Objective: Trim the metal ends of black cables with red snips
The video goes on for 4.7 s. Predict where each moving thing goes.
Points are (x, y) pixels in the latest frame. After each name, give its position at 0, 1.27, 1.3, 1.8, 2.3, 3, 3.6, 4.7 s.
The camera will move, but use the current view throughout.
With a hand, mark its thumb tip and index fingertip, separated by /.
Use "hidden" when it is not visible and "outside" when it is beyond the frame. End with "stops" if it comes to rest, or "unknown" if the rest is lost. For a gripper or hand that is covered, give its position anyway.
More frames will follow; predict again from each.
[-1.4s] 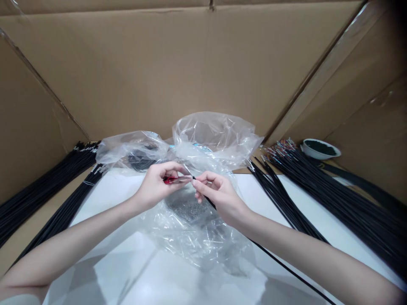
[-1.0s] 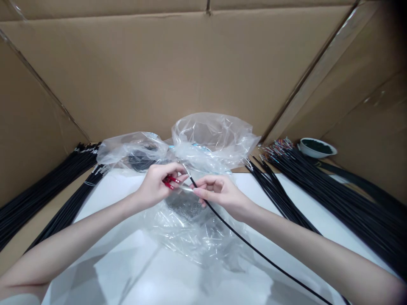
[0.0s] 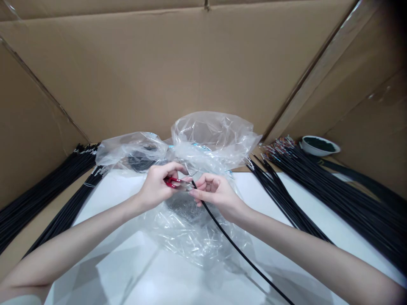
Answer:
red snips: (177, 184) (175, 186) (176, 185) (174, 185) (178, 193) (180, 191) (169, 184) (175, 182)
black cable with metal ends: (231, 242) (226, 241) (226, 241) (227, 241) (231, 240) (230, 242) (243, 249) (239, 250)
left hand: (190, 181)/(186, 177) (188, 184)/(187, 176) (188, 183)/(187, 178) (185, 184)/(185, 176) (185, 183)/(186, 181) (183, 182)/(184, 182) (173, 193)/(170, 187) (179, 186)/(168, 189)

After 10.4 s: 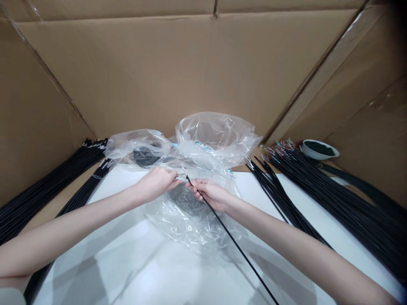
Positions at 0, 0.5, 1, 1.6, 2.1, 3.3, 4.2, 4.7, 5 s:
red snips: (177, 177) (171, 176) (175, 176) (172, 179) (168, 176) (173, 172) (173, 170) (177, 173) (175, 173)
left hand: (180, 181)/(171, 182) (177, 180)/(167, 183) (184, 181)/(172, 188) (184, 177)/(170, 187) (181, 173)/(171, 182) (182, 175)/(172, 181) (182, 172)/(172, 180) (185, 177)/(173, 183) (185, 175)/(172, 184)

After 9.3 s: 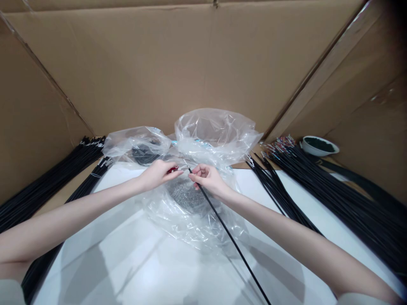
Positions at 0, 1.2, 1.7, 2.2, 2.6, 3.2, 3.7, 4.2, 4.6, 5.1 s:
red snips: (175, 169) (160, 177) (225, 275) (206, 249) (235, 250) (170, 171) (174, 162) (175, 169) (178, 175) (181, 169)
black cable with metal ends: (231, 236) (233, 238) (263, 178) (320, 272) (302, 292) (245, 230) (232, 232) (230, 233) (227, 232) (218, 231)
left hand: (183, 173)/(173, 176) (171, 168)/(168, 180) (255, 283)/(246, 288) (215, 280)/(202, 249) (237, 268)/(225, 237) (173, 175)/(167, 182) (185, 166)/(180, 169) (185, 173)/(181, 170) (182, 175)/(182, 174) (189, 172)/(183, 175)
right hand: (187, 175)/(193, 175) (199, 155)/(197, 156) (380, 14)/(352, 15) unknown

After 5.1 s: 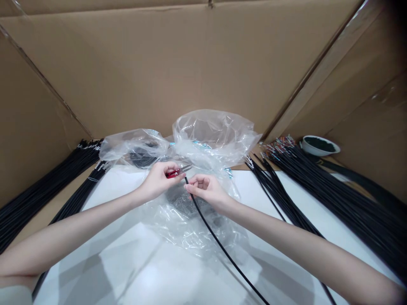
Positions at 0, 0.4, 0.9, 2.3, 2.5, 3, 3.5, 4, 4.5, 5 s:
red snips: (177, 173) (173, 170) (175, 180) (179, 177) (179, 184) (170, 175) (179, 175) (176, 177) (172, 175) (178, 178)
left hand: (185, 176)/(180, 179) (185, 174)/(182, 169) (182, 181)/(182, 179) (182, 178)/(182, 175) (177, 178)/(181, 180) (174, 180)/(165, 180) (180, 181)/(170, 183) (181, 181)/(170, 184) (176, 180)/(166, 181) (180, 181)/(172, 181)

